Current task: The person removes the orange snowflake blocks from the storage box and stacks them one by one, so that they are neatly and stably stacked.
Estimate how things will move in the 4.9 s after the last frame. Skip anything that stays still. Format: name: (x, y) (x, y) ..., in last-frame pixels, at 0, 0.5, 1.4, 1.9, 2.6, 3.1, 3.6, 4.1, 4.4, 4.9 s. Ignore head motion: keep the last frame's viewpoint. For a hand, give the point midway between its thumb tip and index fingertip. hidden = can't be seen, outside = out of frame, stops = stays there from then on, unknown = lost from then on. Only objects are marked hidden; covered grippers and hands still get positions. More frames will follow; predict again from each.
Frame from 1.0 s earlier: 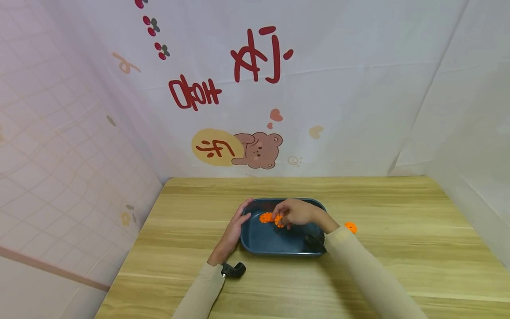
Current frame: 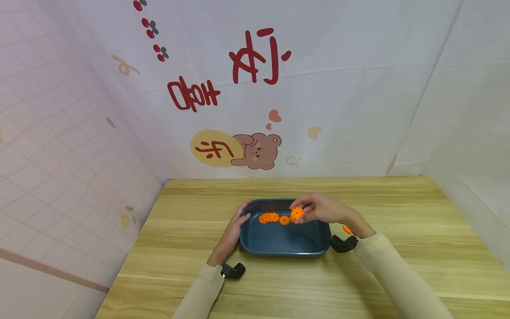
orange snowflake block: (296, 214) (315, 210) (347, 217) (352, 222) (350, 224) stops
right hand: (295, 217) (314, 215) (346, 221) (351, 226) (349, 228) (350, 229) (349, 229) (349, 229) (349, 229) (342, 216)

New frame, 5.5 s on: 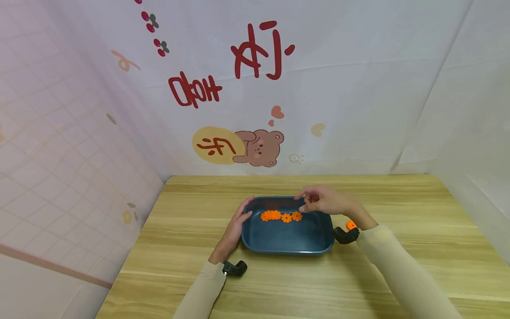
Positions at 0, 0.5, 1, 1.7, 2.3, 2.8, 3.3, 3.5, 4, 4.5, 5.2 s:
orange snowflake block: (286, 218) (286, 218) (286, 218) (286, 221) (287, 224) (288, 221) (294, 215) (295, 213) (304, 214) (321, 211) (344, 213)
right hand: (299, 207) (286, 219) (286, 221) (286, 224) (288, 226) (290, 221) (291, 214) (294, 214) (303, 217) (320, 218) (345, 217)

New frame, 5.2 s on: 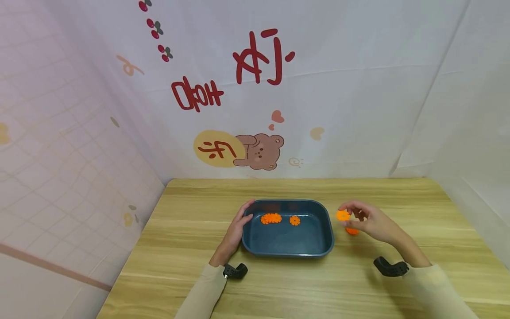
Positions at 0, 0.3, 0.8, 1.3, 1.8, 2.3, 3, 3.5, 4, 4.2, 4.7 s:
orange snowflake block: (343, 215) (351, 218) (355, 223) (352, 226) stops
right hand: (343, 220) (351, 223) (356, 227) (353, 230) (353, 231) (352, 232) (352, 227) (331, 209) (299, 212) (295, 215) (294, 221)

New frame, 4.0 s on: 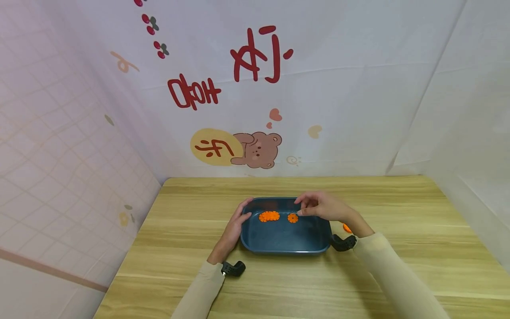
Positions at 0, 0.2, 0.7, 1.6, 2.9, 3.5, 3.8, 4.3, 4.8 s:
orange snowflake block: (292, 218) (292, 218) (292, 218) (288, 231) (289, 232) (290, 221) (293, 214) (307, 212) (320, 215)
right hand: (298, 211) (293, 214) (292, 220) (288, 229) (292, 231) (289, 220) (291, 215) (307, 215) (320, 219)

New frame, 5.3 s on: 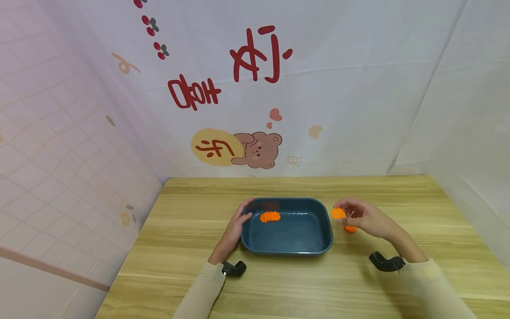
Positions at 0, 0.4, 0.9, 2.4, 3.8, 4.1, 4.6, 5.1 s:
orange snowflake block: (339, 214) (350, 216) (355, 222) (350, 225) stops
right hand: (340, 217) (350, 220) (355, 225) (351, 229) (338, 208) (314, 202) (283, 209) (278, 217)

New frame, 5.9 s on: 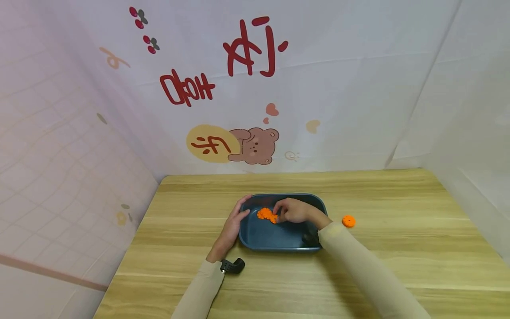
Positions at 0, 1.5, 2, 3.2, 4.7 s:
orange snowflake block: (274, 219) (283, 219) (288, 211) (310, 204) (350, 216)
right hand: (277, 220) (282, 220) (289, 213) (310, 209) (351, 220)

